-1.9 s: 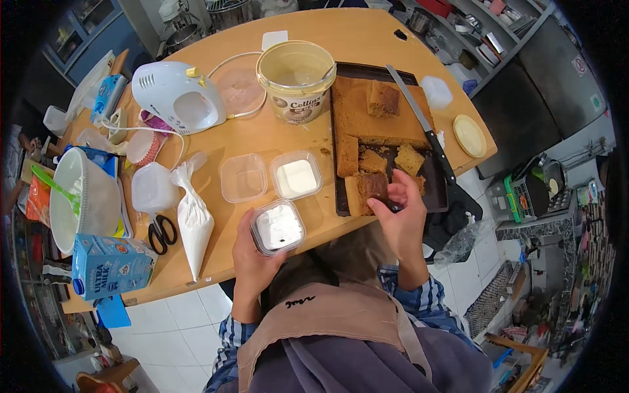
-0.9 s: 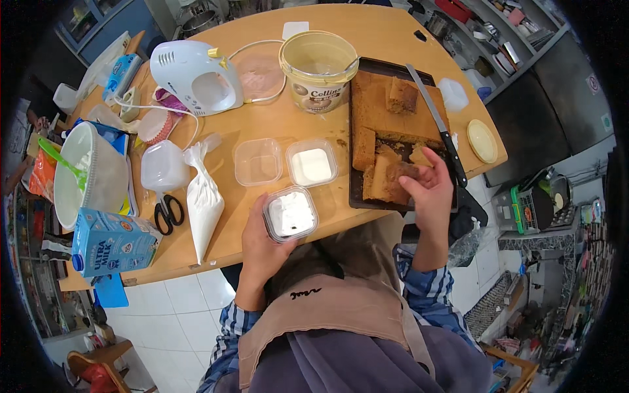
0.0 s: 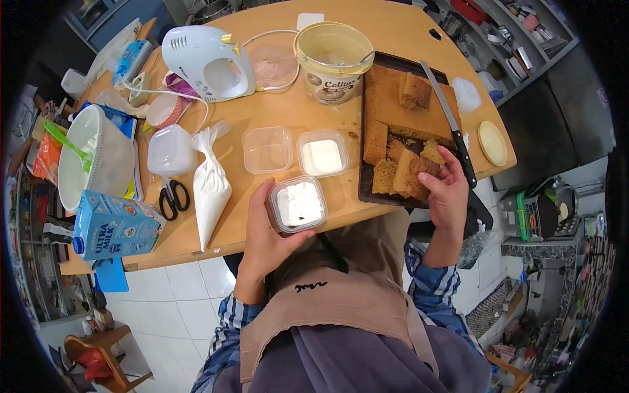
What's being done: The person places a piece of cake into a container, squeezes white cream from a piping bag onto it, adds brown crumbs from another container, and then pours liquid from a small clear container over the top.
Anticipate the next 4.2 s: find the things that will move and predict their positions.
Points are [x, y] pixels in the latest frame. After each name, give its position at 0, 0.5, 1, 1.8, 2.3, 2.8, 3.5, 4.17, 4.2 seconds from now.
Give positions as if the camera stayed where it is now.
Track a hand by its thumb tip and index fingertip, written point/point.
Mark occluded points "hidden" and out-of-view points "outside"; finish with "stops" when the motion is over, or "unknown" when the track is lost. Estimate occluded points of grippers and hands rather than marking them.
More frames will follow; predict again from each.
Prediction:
square piece of brown cake: [415, 176] [362, 181] [304, 201] [301, 202] stops
right hand: [421, 174]/[438, 147] [368, 182]/[379, 138] [307, 201]/[310, 157] [323, 196]/[318, 154] [326, 193]/[322, 152] [325, 192]/[323, 164] [320, 191]/[321, 176] [313, 192]/[315, 184] [312, 191]/[315, 184]

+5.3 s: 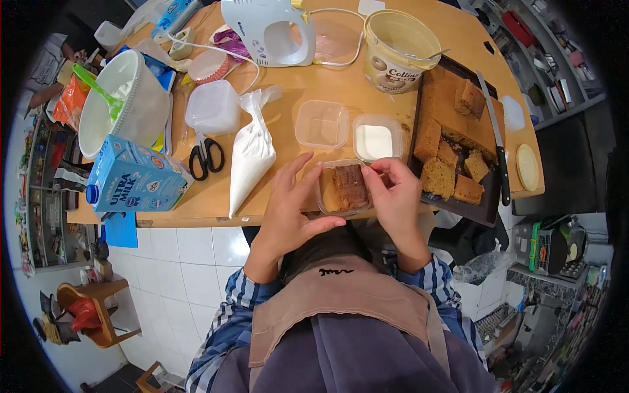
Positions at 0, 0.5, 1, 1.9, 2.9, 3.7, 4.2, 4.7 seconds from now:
clear square container with whipped cream layer: [344, 189] [345, 188] [344, 188] [344, 189] [341, 186] [337, 191] [335, 194] [333, 196]
left hand: [341, 222]/[324, 167] [339, 213]/[326, 169] [327, 206]/[327, 175] [329, 206]/[326, 174] [340, 218]/[318, 153] [342, 219]/[319, 161] [344, 216]/[325, 177] [345, 215]/[328, 171]
right hand: [367, 170]/[373, 168] [367, 180]/[366, 167] [364, 199]/[363, 176] [363, 203]/[362, 183] [353, 219]/[337, 208] [348, 182]/[337, 165] [336, 177]/[335, 166] [333, 172]/[336, 167]

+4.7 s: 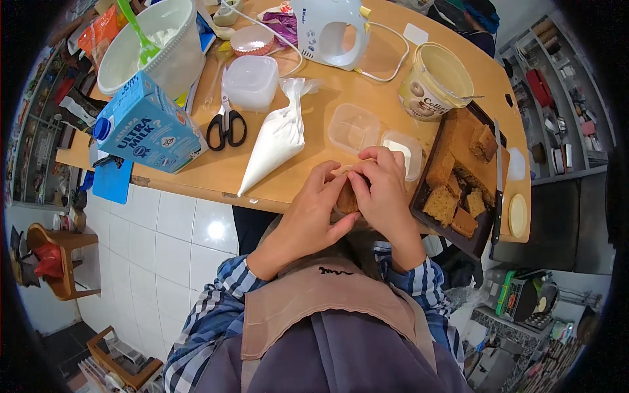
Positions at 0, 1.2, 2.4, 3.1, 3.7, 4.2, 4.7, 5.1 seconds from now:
small clear container of milk: [400, 153] [400, 153] [400, 153] [397, 156] [404, 157] [386, 170] [373, 175] [371, 175]
left hand: [355, 219]/[349, 174] [343, 209]/[346, 176] [350, 223]/[342, 149] [355, 220]/[347, 149] [355, 221]/[347, 151] [357, 222]/[346, 150] [362, 221]/[351, 149] [363, 222]/[353, 149]
right hand: [352, 176]/[356, 173] [372, 209]/[377, 188] [353, 208]/[361, 178] [412, 161]/[414, 158] [426, 166]/[423, 155] [412, 177]/[413, 165] [399, 181]/[403, 168] [399, 181]/[403, 170]

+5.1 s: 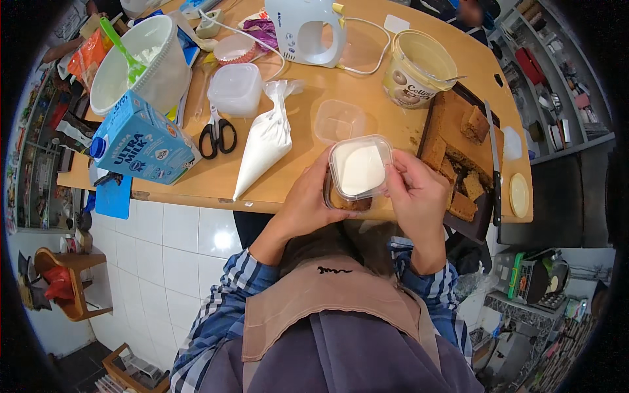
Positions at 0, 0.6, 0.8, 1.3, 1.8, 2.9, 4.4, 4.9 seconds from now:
square piece of brown cake: [347, 201] [347, 202] [347, 202] [347, 202] [348, 202] [350, 190] stops
clear square container with whipped cream layer: [347, 202] [347, 203] [347, 203] [347, 203] [348, 203] [349, 191] stops
small clear container of milk: [361, 167] [359, 166] [358, 166] [357, 165] [357, 165] [356, 142] [381, 143] [391, 151]
right hand: [389, 171]/[391, 159] [387, 168]/[390, 154] [387, 169]/[389, 155] [386, 168]/[389, 154] [386, 167]/[388, 153] [382, 147]/[385, 135] [404, 150]/[407, 138] [414, 159]/[417, 147]

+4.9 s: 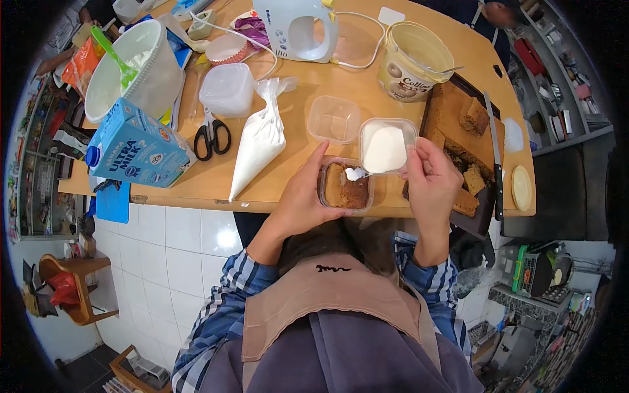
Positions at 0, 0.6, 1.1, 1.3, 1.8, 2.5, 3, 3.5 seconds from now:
small clear container of milk: [387, 146] [389, 165] [376, 167] [374, 158] [371, 151] [385, 144] [381, 145] [377, 145]
right hand: [412, 154]/[414, 141] [413, 172]/[417, 160] [403, 173]/[407, 160] [400, 166]/[404, 153] [398, 159]/[402, 146] [409, 153]/[411, 140] [403, 154]/[407, 143] [401, 151]/[403, 139]

